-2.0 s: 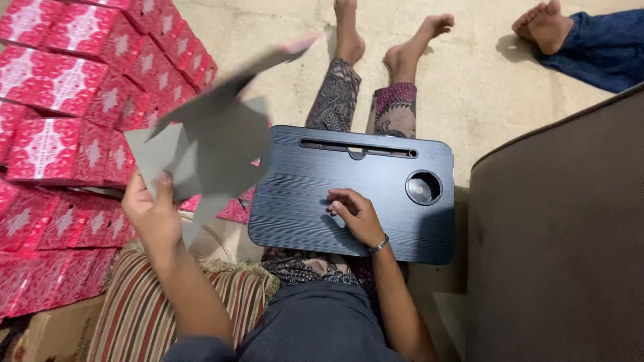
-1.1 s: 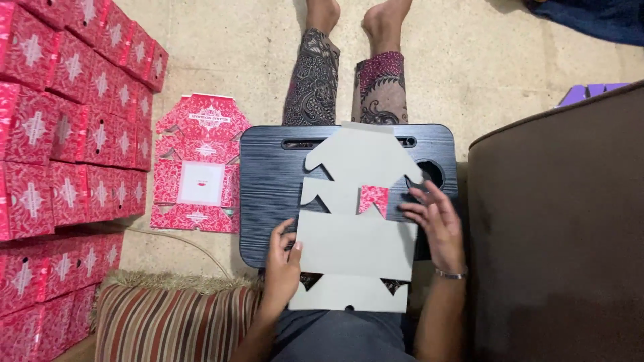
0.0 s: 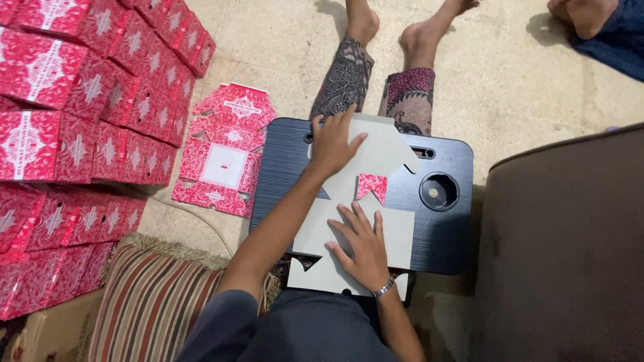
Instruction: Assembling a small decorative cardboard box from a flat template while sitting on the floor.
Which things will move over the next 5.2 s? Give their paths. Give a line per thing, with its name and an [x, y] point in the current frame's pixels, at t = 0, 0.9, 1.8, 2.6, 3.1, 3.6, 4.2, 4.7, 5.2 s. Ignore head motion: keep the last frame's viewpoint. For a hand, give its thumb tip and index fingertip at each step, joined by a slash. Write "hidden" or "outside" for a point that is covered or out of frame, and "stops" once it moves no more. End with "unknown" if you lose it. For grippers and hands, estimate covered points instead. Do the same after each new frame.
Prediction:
pink patterned cardboard box template: [356, 209] [361, 203] [366, 203] [359, 240] [357, 238] [357, 238] [360, 237] [352, 237] [363, 239]
left hand: [364, 133]/[354, 106] [354, 124]/[353, 126] [357, 124]/[361, 124] [336, 231]/[344, 221] [346, 210]/[350, 196] [346, 207]/[344, 182] [352, 209]/[341, 180] [358, 253]/[358, 203] [358, 252]/[375, 216]
right hand: [327, 244]/[328, 222] [328, 221]/[341, 192] [341, 210]/[372, 176] [369, 267]/[375, 251] [343, 202]/[345, 178] [353, 205]/[354, 184] [396, 211]/[399, 190] [375, 214]/[388, 194] [335, 301]/[337, 271]

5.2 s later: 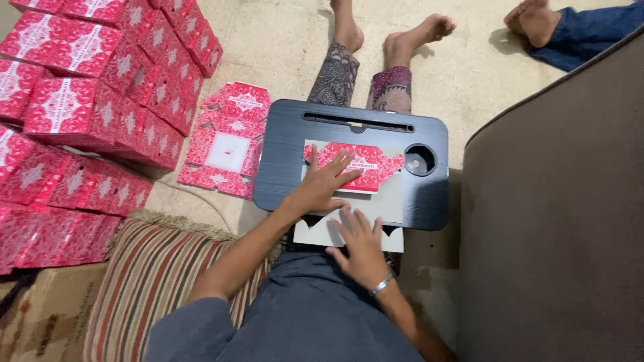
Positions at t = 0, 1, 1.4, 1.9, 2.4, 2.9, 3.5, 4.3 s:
pink patterned cardboard box template: [352, 193] [348, 183] [346, 180] [346, 183] [346, 182] [346, 184] [344, 181] [339, 140]
left hand: [348, 208]/[362, 172] [338, 190]/[360, 181] [344, 228]/[346, 222] [329, 178]/[335, 155] [333, 172]/[332, 149] [313, 162]/[325, 149] [307, 167]/[310, 151] [295, 113]/[280, 87]
right hand: [329, 250]/[330, 221] [333, 226]/[334, 208] [334, 195]/[334, 181] [332, 175]/[332, 154] [335, 166]/[338, 150] [371, 164]/[370, 150] [392, 178]/[388, 149] [382, 173]/[385, 160]

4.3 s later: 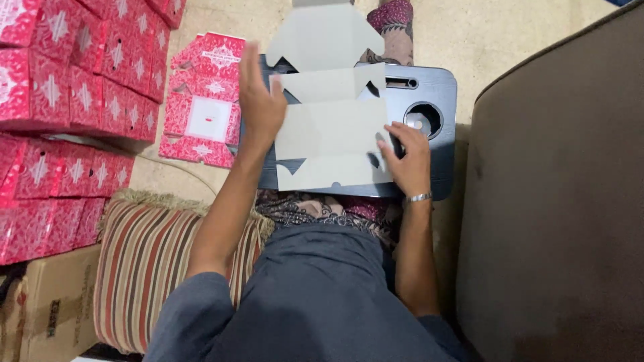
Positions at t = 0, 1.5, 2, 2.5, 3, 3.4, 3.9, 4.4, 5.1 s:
pink patterned cardboard box template: [330, 106] [333, 109] [330, 108] [328, 104] [328, 103] [328, 102] [329, 101] [328, 103] [314, 108]
left hand: [275, 74]/[254, 42] [332, 175]/[340, 159] [327, 163]/[323, 141] [329, 162]/[323, 140] [327, 159]/[324, 139] [321, 157]/[323, 137] [318, 161]/[323, 140] [315, 154]/[302, 135] [302, 184]/[312, 192]
right hand: [380, 142]/[384, 127] [359, 158]/[366, 151] [349, 164]/[362, 147] [349, 160]/[361, 142] [351, 156]/[356, 144] [325, 163]/[331, 164] [359, 163]/[363, 165] [370, 159]/[374, 171] [374, 157]/[375, 174]

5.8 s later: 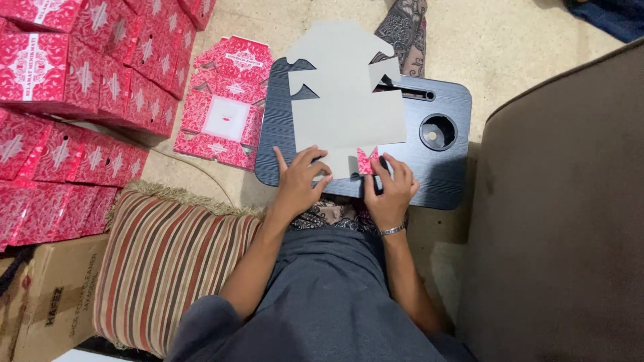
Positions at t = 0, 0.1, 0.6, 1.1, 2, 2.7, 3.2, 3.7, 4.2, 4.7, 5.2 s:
pink patterned cardboard box template: [344, 103] [345, 102] [348, 103] [347, 102] [346, 100] [349, 117] [343, 117] stops
left hand: [331, 177]/[329, 176] [331, 171]/[331, 170] [360, 158]/[373, 146] [365, 157]/[366, 135] [361, 160]/[363, 133] [363, 182]/[367, 157] [352, 182]/[355, 134] [364, 181]/[367, 149] [359, 181]/[364, 149] [371, 216]/[365, 168] [363, 193]/[369, 173]
right hand: [368, 175]/[372, 162] [361, 176]/[368, 163] [355, 186]/[361, 166] [343, 213]/[369, 172] [339, 181]/[365, 146] [382, 168]/[420, 143] [348, 178]/[361, 156] [348, 190]/[369, 163] [348, 156]/[370, 134] [349, 140]/[371, 119] [358, 137]/[372, 120]

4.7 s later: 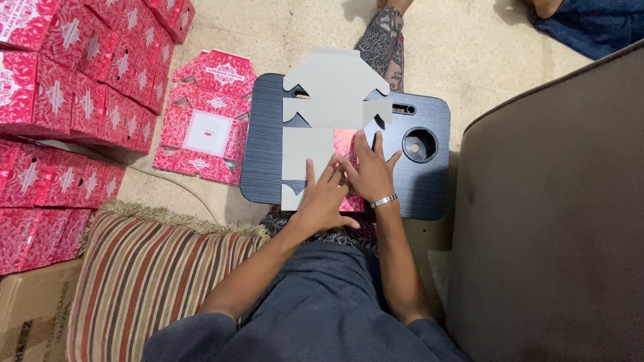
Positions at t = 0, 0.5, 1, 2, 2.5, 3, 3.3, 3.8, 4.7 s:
pink patterned cardboard box template: [327, 132] [329, 132] [329, 131] [329, 162] [328, 168] [328, 166] [326, 167] [326, 166] [327, 184]
left hand: [361, 229]/[353, 182] [352, 207]/[357, 187] [366, 200]/[359, 207] [355, 229]/[371, 174] [363, 232]/[361, 169] [345, 193]/[356, 154] [346, 193]/[355, 161] [349, 192]/[354, 163] [365, 212]/[358, 183]
right hand: [337, 155]/[357, 133] [345, 152]/[358, 134] [355, 159]/[357, 136] [352, 193]/[355, 172] [362, 174]/[403, 148] [343, 180]/[348, 164] [347, 192]/[352, 167] [352, 174]/[354, 155] [368, 151]/[409, 128]

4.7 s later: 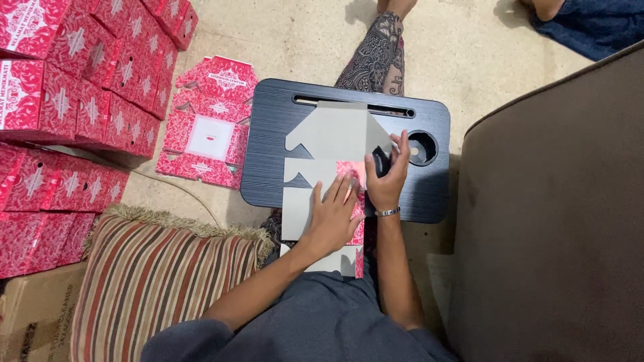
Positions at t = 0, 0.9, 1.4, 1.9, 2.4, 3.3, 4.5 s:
pink patterned cardboard box template: [326, 188] [324, 190] [324, 190] [323, 188] [323, 189] [322, 130] [314, 125]
left hand: [364, 216]/[357, 187] [358, 213]/[358, 140] [350, 203]/[358, 144] [356, 211]/[357, 144] [361, 212]/[357, 146] [354, 142]/[347, 94] [329, 216]/[319, 178]
right hand: [367, 154]/[407, 132] [348, 169]/[346, 151] [347, 182]/[365, 155] [359, 155]/[366, 124] [359, 143]/[358, 117] [365, 178]/[352, 159] [335, 190]/[342, 160]

